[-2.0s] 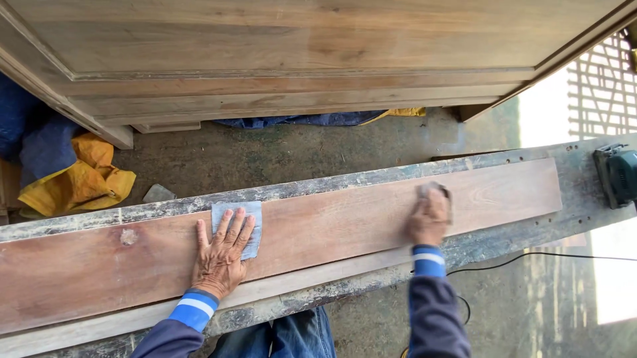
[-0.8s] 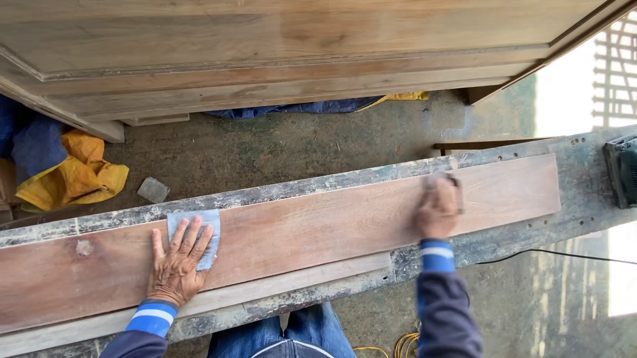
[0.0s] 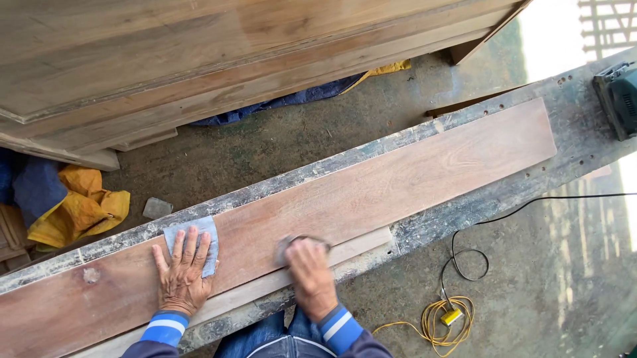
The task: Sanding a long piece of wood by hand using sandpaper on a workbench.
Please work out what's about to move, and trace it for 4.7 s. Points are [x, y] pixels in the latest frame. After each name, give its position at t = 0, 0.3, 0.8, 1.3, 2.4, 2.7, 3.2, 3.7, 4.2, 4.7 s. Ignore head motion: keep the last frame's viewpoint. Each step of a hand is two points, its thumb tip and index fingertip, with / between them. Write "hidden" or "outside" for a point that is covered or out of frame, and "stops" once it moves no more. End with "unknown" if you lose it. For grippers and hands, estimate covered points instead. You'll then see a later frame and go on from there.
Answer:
light blue-grey sandpaper sheet: [192, 247] [222, 246] [284, 231] [400, 195] [102, 290] [83, 289] stops
folded brown-grey sandpaper: [301, 252] [432, 190] [453, 179] [460, 182] [223, 242] [299, 213] [199, 235] [157, 269] [147, 292] [235, 270]
left hand: [217, 264]/[208, 236] [246, 265]/[247, 230] [295, 252]/[305, 224] [397, 218]/[407, 191] [130, 302]/[104, 271] [103, 313]/[99, 276] [102, 314]/[100, 275] [103, 313]/[100, 274] stops
right hand: [307, 264]/[297, 245] [416, 192]/[415, 189] [440, 185]/[446, 173] [449, 191]/[453, 178] [229, 257]/[208, 240] [288, 220]/[283, 207] [208, 247]/[184, 231] [180, 273]/[152, 257] [162, 303]/[139, 282] [228, 283]/[222, 272]

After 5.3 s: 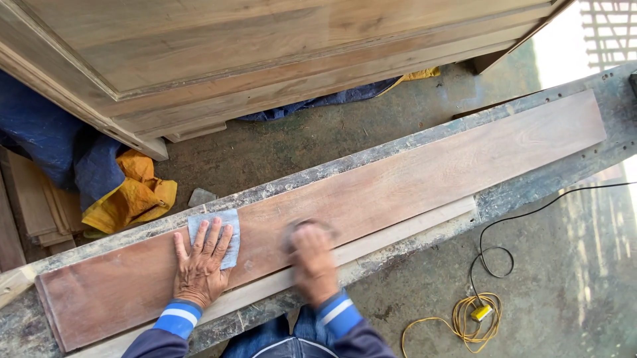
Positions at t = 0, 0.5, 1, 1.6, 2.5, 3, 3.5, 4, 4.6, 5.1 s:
light blue-grey sandpaper sheet: [214, 239] [215, 243] [399, 206] [422, 180] [259, 237] [258, 234] [257, 234] [259, 231] [251, 236] [221, 245]
folded brown-grey sandpaper: [308, 237] [385, 199] [452, 165] [462, 153] [368, 186] [386, 172] [390, 162] [367, 181] [346, 190] [320, 259]
left hand: [234, 261]/[231, 228] [232, 261]/[230, 229] [389, 223]/[388, 197] [411, 192]/[407, 166] [289, 233]/[256, 220] [291, 231]/[257, 218] [289, 229]/[258, 216] [291, 229]/[260, 215] [281, 242]/[257, 223] [253, 250]/[230, 230]
right hand: [314, 244]/[312, 228] [371, 212]/[367, 196] [441, 181]/[439, 165] [458, 167]/[455, 150] [371, 205]/[352, 190] [391, 193]/[372, 180] [390, 184]/[374, 167] [372, 200]/[358, 178] [353, 206]/[341, 187] [327, 268]/[326, 245]

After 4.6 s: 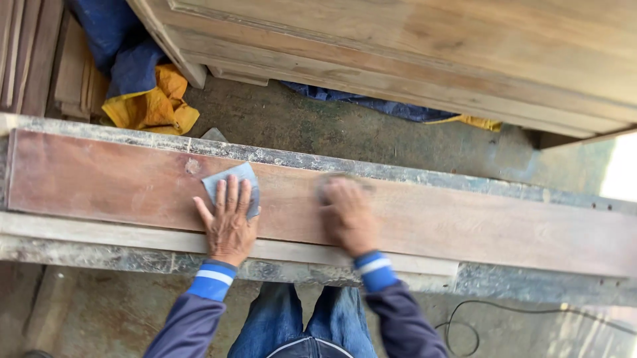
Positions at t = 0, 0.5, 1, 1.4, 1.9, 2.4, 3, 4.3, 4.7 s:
light blue-grey sandpaper sheet: [232, 191] [200, 185] [199, 186] [301, 211] [320, 201] [337, 193] [345, 204] [392, 213] [441, 207]
folded brown-grey sandpaper: [343, 190] [286, 244] [343, 243] [489, 256] [531, 257] [532, 256] [440, 202] [505, 232] [553, 249]
left hand: [258, 211]/[243, 181] [228, 205]/[215, 175] [227, 206]/[213, 175] [324, 235]/[321, 208] [361, 218]/[346, 190] [368, 221]/[364, 192] [372, 231]/[369, 201] [412, 237]/[411, 205] [446, 235]/[457, 203]
right hand: [343, 208]/[339, 184] [290, 256]/[298, 233] [320, 257]/[335, 237] [473, 259]/[482, 247] [512, 260]/[526, 249] [514, 261]/[524, 250] [418, 214]/[427, 198] [487, 239]/[494, 225] [535, 250]/[546, 241]

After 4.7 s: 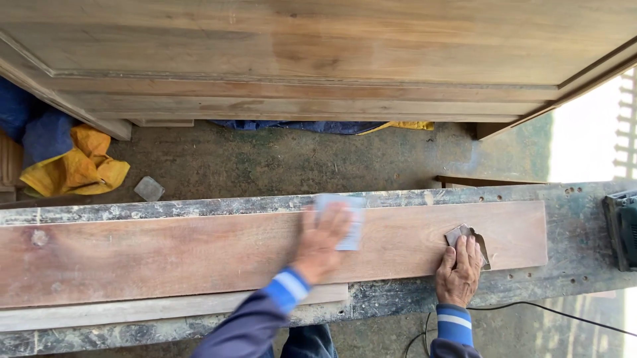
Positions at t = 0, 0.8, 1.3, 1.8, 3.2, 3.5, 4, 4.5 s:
light blue-grey sandpaper sheet: [338, 222] [253, 232] [256, 230] [260, 228] [380, 245] [420, 237] [292, 231] [348, 244]
folded brown-grey sandpaper: [467, 245] [380, 228] [441, 231] [450, 258] [532, 255] [534, 254] [532, 255] [493, 245]
left hand: [350, 250]/[350, 216] [275, 255]/[267, 223] [278, 254]/[271, 223] [280, 256]/[273, 221] [390, 266]/[394, 238] [438, 260]/[427, 227] [337, 237]/[320, 214] [367, 270]/[357, 236]
right hand: [449, 249]/[461, 236] [360, 236]/[369, 221] [412, 234]/[417, 223] [418, 260]/[435, 247] [515, 257]/[526, 243] [516, 258]/[525, 243] [515, 262]/[525, 246] [476, 252]/[486, 240]

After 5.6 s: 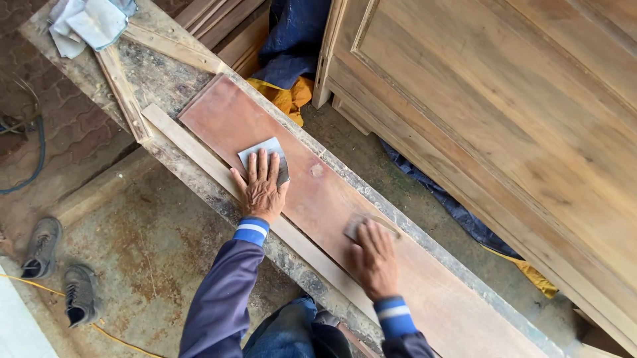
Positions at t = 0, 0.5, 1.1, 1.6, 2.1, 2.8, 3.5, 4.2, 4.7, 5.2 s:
light blue-grey sandpaper sheet: [265, 163] [267, 152] [261, 113] [273, 157] [287, 170] stops
folded brown-grey sandpaper: [369, 232] [470, 320] [401, 241] [329, 209] [330, 198] [399, 227] [455, 288] [415, 276] [409, 301] [412, 302]
left hand: [287, 179]/[275, 153] [273, 176]/[279, 146] [261, 144]/[275, 115] [260, 176]/[288, 164] [270, 189]/[301, 178] stops
right hand: [360, 251]/[370, 228] [447, 314]/[463, 311] [380, 232]/[396, 228] [316, 208]/[331, 201] [315, 200]/[336, 191] [385, 221]/[400, 215] [434, 265]/[443, 268] [395, 254]/[400, 254] [386, 281]/[403, 285] [396, 290]/[412, 291]

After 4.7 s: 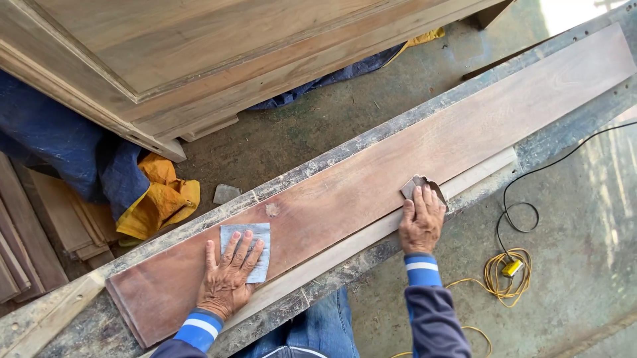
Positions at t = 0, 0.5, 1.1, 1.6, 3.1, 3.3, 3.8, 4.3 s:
light blue-grey sandpaper sheet: [245, 253] [245, 252] [251, 254] [345, 209] [304, 198] [275, 217] stops
folded brown-grey sandpaper: [423, 194] [426, 192] [426, 170] [458, 151] [475, 127] [357, 167] [347, 172] [354, 172]
left hand: [261, 273]/[262, 241] [261, 275]/[262, 243] [258, 279]/[265, 243] [369, 221]/[356, 196] [336, 195]/[309, 181] [308, 214]/[276, 202] stops
right hand: [397, 204]/[408, 190] [410, 200]/[417, 187] [405, 182]/[411, 169] [445, 169]/[447, 150] [455, 139]/[454, 128] [354, 194]/[347, 166] [349, 194]/[343, 165] [351, 202]/[344, 173]

